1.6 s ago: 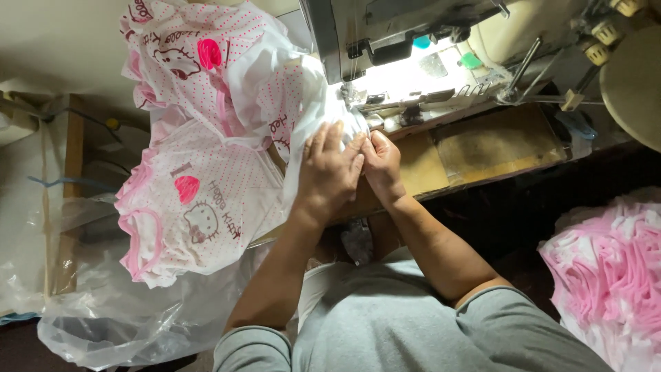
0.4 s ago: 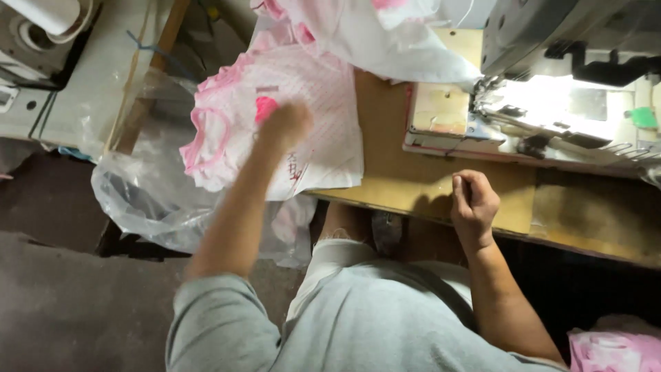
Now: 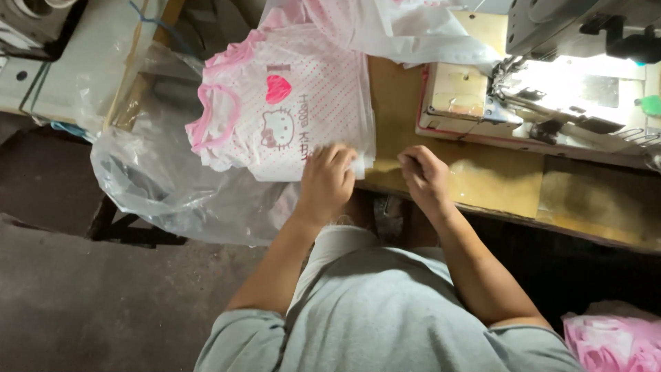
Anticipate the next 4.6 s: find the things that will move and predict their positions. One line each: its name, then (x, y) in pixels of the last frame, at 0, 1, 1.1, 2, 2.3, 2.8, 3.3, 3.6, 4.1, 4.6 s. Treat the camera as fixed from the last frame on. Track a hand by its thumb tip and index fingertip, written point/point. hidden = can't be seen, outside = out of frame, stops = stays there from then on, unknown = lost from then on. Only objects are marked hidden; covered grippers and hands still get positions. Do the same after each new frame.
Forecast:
pink and white Hello Kitty shirt: (284, 112) (401, 291) (400, 266) (439, 166) (438, 162) (416, 152) (441, 138) (441, 135) (443, 125) (455, 132)
left hand: (351, 174)/(355, 169) (281, 258)/(295, 252) (289, 207)/(312, 193) (473, 98)/(492, 93) (495, 103)/(495, 104) (484, 133)/(495, 96) (483, 123)/(486, 100) (466, 89)/(478, 60) (406, 172)/(418, 170) (428, 134)/(446, 131)
right hand: (402, 157)/(401, 156) (541, 273)/(514, 262) (527, 218)/(526, 224) (489, 132)/(484, 127) (477, 137)/(466, 144) (485, 142)/(470, 145) (486, 130)/(477, 140) (478, 132)/(470, 143) (484, 133)/(475, 142) (488, 132)/(480, 144)

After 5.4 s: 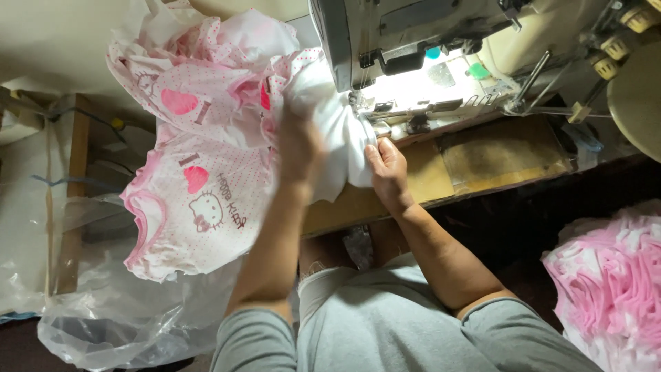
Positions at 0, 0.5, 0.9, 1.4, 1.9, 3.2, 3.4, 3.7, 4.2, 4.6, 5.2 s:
pink and white Hello Kitty shirt: (320, 124) (301, 105) (253, 79) (237, 75) stops
pink and white Hello Kitty shirt: (200, 199) (200, 199) (200, 199) (200, 199) (147, 238) (205, 252) (213, 243) (218, 237) (293, 224) (327, 210) (340, 208)
left hand: (316, 120)/(319, 116) (293, 122)/(295, 110) (192, 46)/(179, 28) (270, 219)/(264, 208) (220, 269)/(220, 265) (163, 190)/(169, 187) (190, 190)/(177, 184) (239, 235)/(233, 221) (281, 164)/(284, 136) (340, 136)/(343, 119) (346, 127)/(362, 127)
right hand: (370, 144)/(371, 156) (375, 149)/(371, 155) (369, 180)/(365, 181) (346, 186)/(343, 184) (242, 173)/(233, 169) (222, 184)/(217, 160) (207, 198)/(206, 178) (220, 190)/(228, 169) (347, 149)/(344, 134) (359, 148)/(366, 133) (363, 145)/(361, 161)

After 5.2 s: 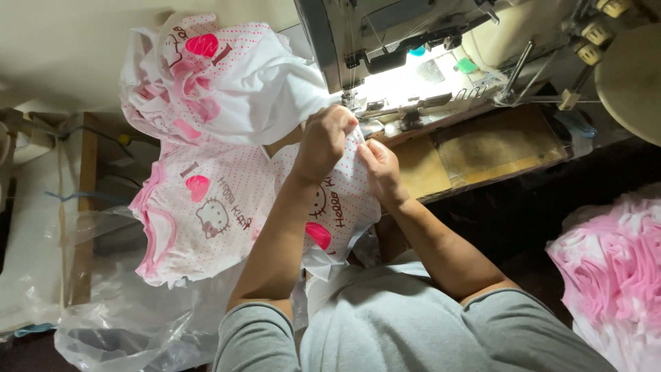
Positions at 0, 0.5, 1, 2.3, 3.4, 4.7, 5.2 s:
pink and white Hello Kitty shirt: (336, 202) (314, 196) (332, 187) (327, 164) (332, 168) (307, 117) (276, 106)
left hand: (341, 128)/(356, 127) (364, 146)/(354, 119) (320, 191)/(323, 182) (324, 174)/(318, 162) (322, 228)/(337, 213) (345, 146)/(353, 131) (337, 177)/(343, 171)
right hand: (359, 145)/(358, 160) (368, 149)/(361, 161) (377, 156)/(381, 145) (366, 150)/(365, 161) (369, 151)/(368, 161) (370, 141)/(371, 155) (374, 149)/(370, 157)

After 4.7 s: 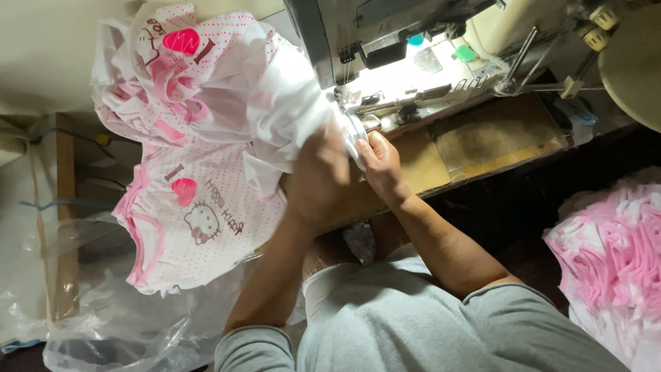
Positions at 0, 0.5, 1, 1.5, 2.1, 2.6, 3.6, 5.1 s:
pink and white Hello Kitty shirt: (294, 114) (218, 89) stops
pink and white Hello Kitty shirt: (194, 212) (194, 212) (186, 215) (178, 223) (296, 217) (320, 202) (323, 196) (312, 157)
left hand: (335, 145)/(343, 129) (328, 176)/(334, 170) (271, 219)/(267, 214) (209, 244)/(201, 232) (264, 178)/(255, 158) (323, 136)/(337, 126) (352, 137)/(337, 112) (326, 222)/(337, 203)
right hand: (361, 138)/(363, 152) (366, 146)/(362, 154) (326, 177)/(321, 175) (251, 202)/(244, 198) (338, 142)/(333, 135) (357, 147)/(356, 143) (363, 143)/(360, 153) (361, 141)/(360, 152)

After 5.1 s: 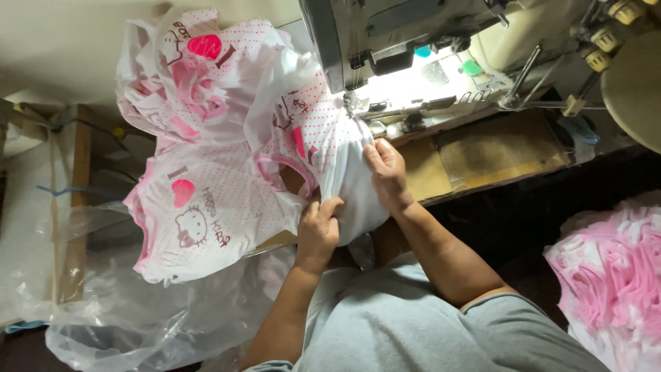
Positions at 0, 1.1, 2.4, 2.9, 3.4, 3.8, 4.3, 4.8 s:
pink and white Hello Kitty shirt: (320, 155) (315, 119) (240, 86) stops
pink and white Hello Kitty shirt: (196, 212) (196, 212) (196, 212) (185, 210) (180, 220) (322, 301) (319, 199) (322, 204)
left hand: (330, 221)/(342, 202) (312, 121)/(305, 106) (243, 209)/(234, 204) (251, 236)/(246, 231) (198, 246)/(184, 222) (221, 302)/(232, 293) (333, 136)/(333, 114) (331, 135)/(351, 120)
right hand: (368, 144)/(367, 154) (366, 144)/(367, 158) (343, 174)/(341, 174) (238, 190)/(227, 194) (224, 220)/(206, 216) (442, 195)/(437, 201) (343, 144)/(349, 130) (359, 149)/(352, 155)

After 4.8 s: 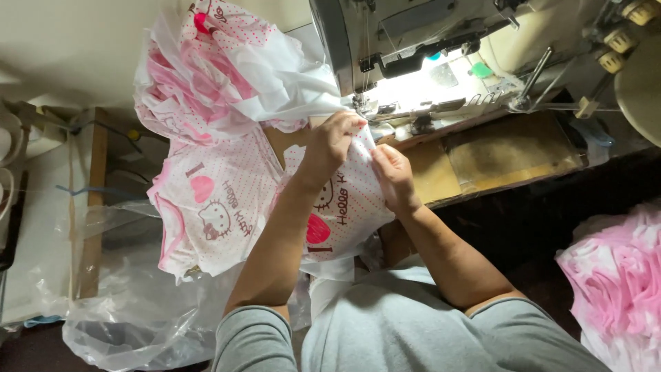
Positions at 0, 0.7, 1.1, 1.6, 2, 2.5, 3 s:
pink and white Hello Kitty shirt: (339, 205) (322, 192) (322, 194) (327, 175) (334, 166) (328, 161) (334, 151)
left hand: (347, 137)/(367, 122) (378, 145)/(363, 119) (360, 149)/(353, 131) (323, 107)/(324, 94) (344, 220)/(354, 211) (330, 208)/(345, 185) (317, 158)/(324, 143)
right hand: (374, 150)/(368, 156) (378, 143)/(370, 157) (375, 147)/(373, 159) (373, 153)/(375, 163) (384, 145)/(385, 158) (377, 146)/(377, 158) (376, 148)/(375, 159)

